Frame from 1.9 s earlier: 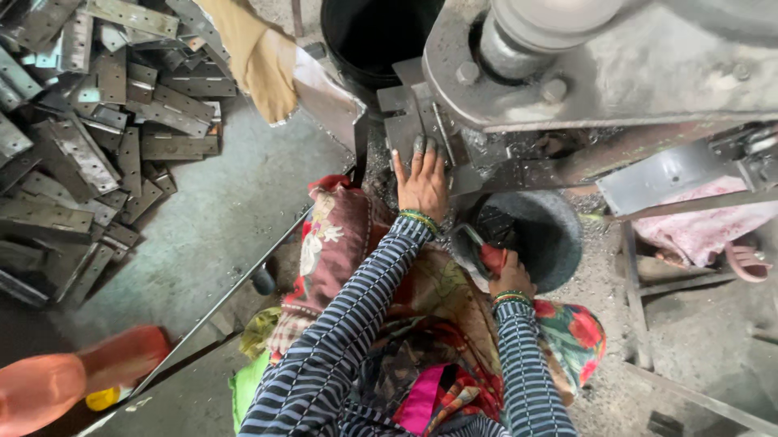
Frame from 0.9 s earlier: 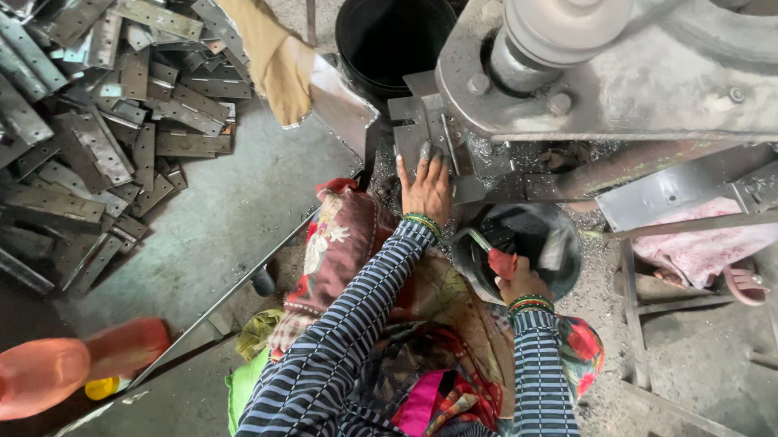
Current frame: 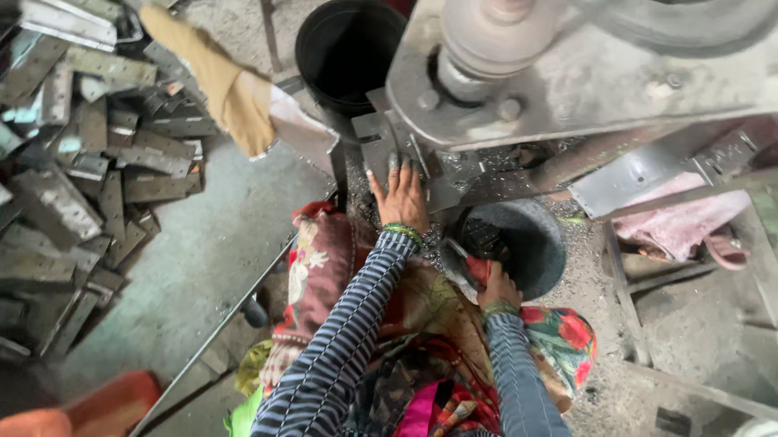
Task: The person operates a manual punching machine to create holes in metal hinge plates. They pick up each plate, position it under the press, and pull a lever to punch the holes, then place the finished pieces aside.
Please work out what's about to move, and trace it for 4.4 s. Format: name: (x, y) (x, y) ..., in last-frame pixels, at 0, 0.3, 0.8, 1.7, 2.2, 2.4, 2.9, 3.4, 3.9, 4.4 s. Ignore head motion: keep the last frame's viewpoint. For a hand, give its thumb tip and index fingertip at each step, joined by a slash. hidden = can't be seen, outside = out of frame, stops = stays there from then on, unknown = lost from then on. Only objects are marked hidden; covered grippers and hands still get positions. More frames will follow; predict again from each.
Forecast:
metal lever with red grip: (478, 268) (473, 268) (472, 267) (477, 266) (484, 261) (486, 260) (494, 251) stops
steel hinge with holes: (413, 155) (413, 160) (405, 158) (399, 133) (405, 121) (396, 102) hidden hidden hidden hidden
steel hinge with holes: (68, 322) (68, 322) (68, 322) (68, 322) (68, 322) (68, 322) (68, 322) (74, 339) (79, 350) (79, 350)
dull steel hinge with holes: (25, 272) (25, 272) (25, 272) (25, 272) (25, 272) (25, 272) (25, 272) (47, 277) (43, 271) (91, 276)
left hand: (417, 197)/(412, 168) (418, 189)/(408, 162) (423, 186)/(410, 161) (408, 171)/(403, 140) (423, 173)/(415, 147) (425, 183)/(418, 151) (176, 238)/(124, 237) (169, 268)/(136, 262) (139, 251)/(57, 274) (179, 259)/(114, 269)
right hand: (479, 286)/(495, 257) (476, 288)/(490, 261) (474, 289)/(488, 262) (476, 283)/(491, 257) (485, 280)/(503, 254) (483, 276)/(502, 253) (490, 268)/(511, 250) stops

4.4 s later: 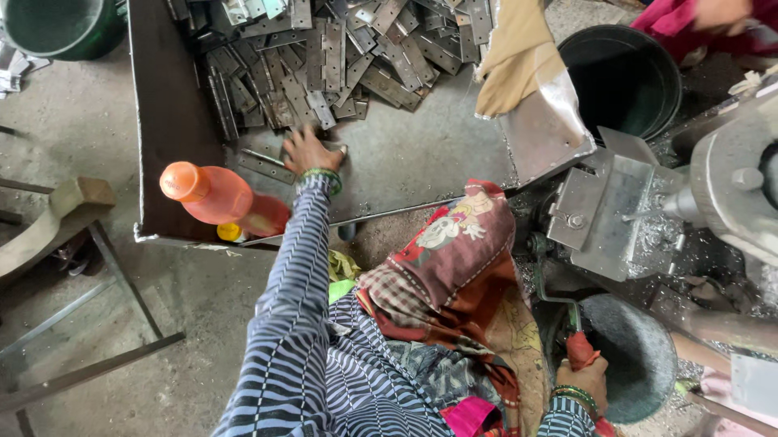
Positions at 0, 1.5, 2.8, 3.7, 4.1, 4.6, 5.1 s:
metal lever with red grip: (579, 348) (573, 348) (571, 351) (563, 349) (563, 348) (576, 351) (578, 350)
steel hinge with holes: (267, 166) (369, 183) (373, 173) (578, 265) (599, 242) stops
shiny steel hinge with holes: (319, 146) (411, 189) stops
left hand: (349, 148)/(307, 121) (375, 176)/(362, 149) (383, 157)/(374, 144) (535, 243)/(543, 236) (545, 271)/(537, 249) (588, 283)/(588, 234) (568, 278)/(580, 242)
right hand: (564, 360)/(596, 362) (559, 360)/(588, 364) (556, 363)/(588, 363) (549, 359)/(585, 356) (549, 357)/(581, 356) (561, 361)/(596, 363) (560, 361)/(596, 357)

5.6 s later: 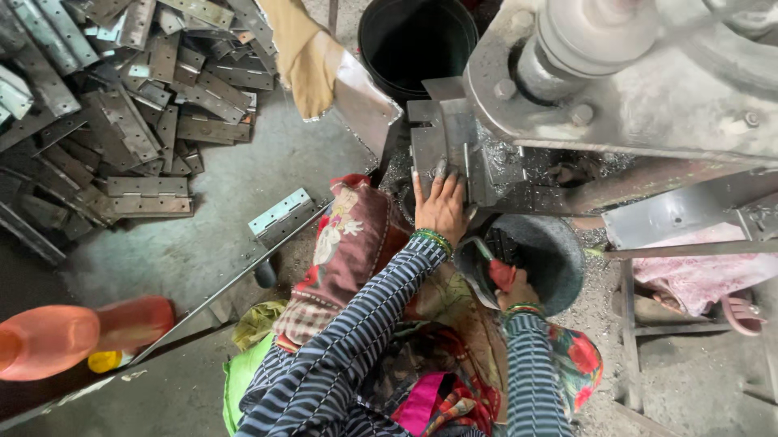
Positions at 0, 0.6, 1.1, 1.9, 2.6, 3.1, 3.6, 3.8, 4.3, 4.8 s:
steel hinge with holes: (467, 175) (463, 161) (458, 143) (460, 143) (462, 144) (463, 143) (458, 127) (458, 126) (472, 198) (478, 156)
left hand: (471, 210)/(459, 180) (459, 196)/(456, 168) (463, 174)/(456, 151) (457, 176)/(457, 153) (454, 185)/(457, 157) (457, 175)/(457, 153) (449, 155)/(454, 129) (448, 150)/(456, 119) (449, 214)/(464, 202) (486, 189)/(473, 157)

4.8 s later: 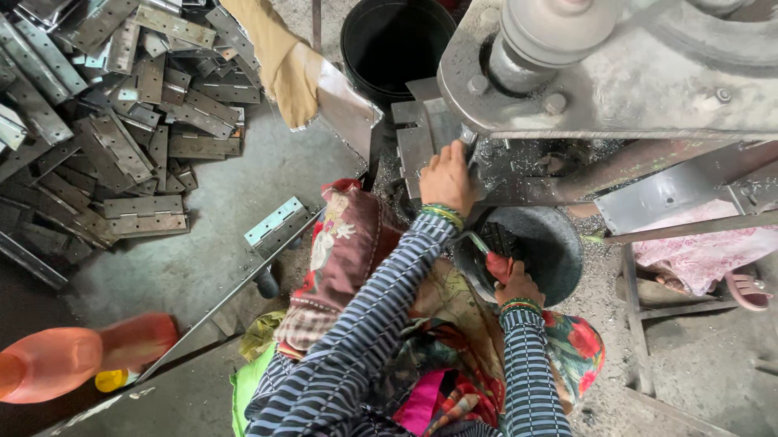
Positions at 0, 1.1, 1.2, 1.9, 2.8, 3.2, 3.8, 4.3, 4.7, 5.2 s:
steel hinge with holes: (467, 152) (457, 187) (458, 187) (454, 173) (456, 171) (451, 156) (449, 143) (451, 141) (452, 160) (453, 158)
left hand: (477, 184)/(461, 154) (461, 189)/(451, 158) (466, 189)/(449, 160) (456, 205)/(448, 169) (456, 207)/(450, 173) (458, 185)/(446, 159) (445, 182)/(446, 149) (447, 173)/(447, 151) (447, 197)/(448, 174) (448, 198)/(448, 173)

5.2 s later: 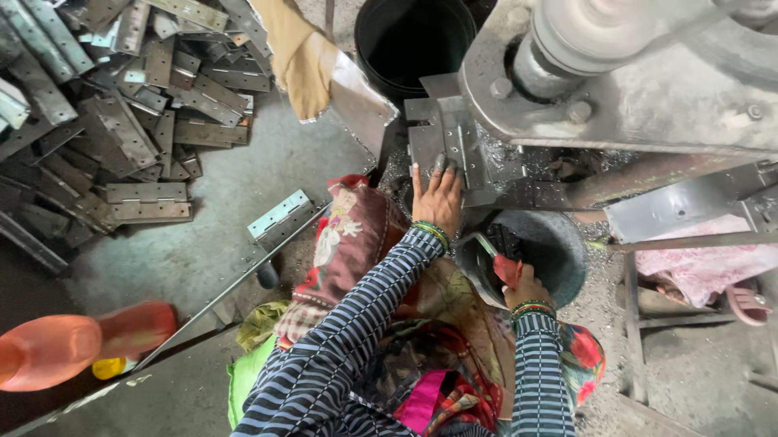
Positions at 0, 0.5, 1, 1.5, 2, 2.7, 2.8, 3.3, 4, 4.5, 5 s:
steel hinge with holes: (463, 158) (462, 155) (457, 136) (454, 128) (457, 126) (458, 124) (457, 124) (456, 125) (463, 162) (466, 167) (466, 169)
left hand: (455, 198)/(457, 173) (456, 197)/(455, 169) (452, 174)/(455, 148) (448, 160)/(453, 133) (448, 157)/(454, 129) (449, 162)/(451, 128) (450, 163)/(451, 129) (447, 164)/(450, 135) (460, 203)/(457, 174) (458, 218)/(458, 178) (452, 214)/(461, 176)

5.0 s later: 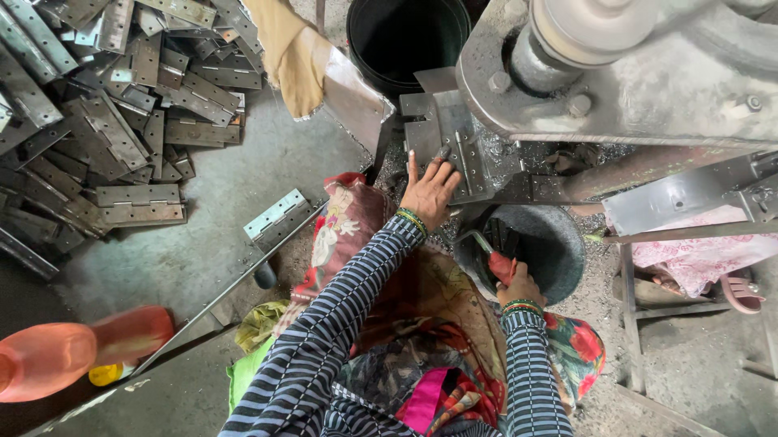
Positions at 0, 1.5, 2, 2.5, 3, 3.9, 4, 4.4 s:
steel hinge with holes: (462, 164) (459, 151) (463, 176) (462, 173) (456, 172) (460, 163) (462, 167) (470, 196)
left hand: (449, 210)/(458, 172) (473, 164)/(453, 149) (462, 176)/(456, 155) (448, 199)/(456, 175) (447, 181)/(431, 165) (470, 202)/(452, 165) (465, 211)/(453, 171) (452, 215)/(468, 201)

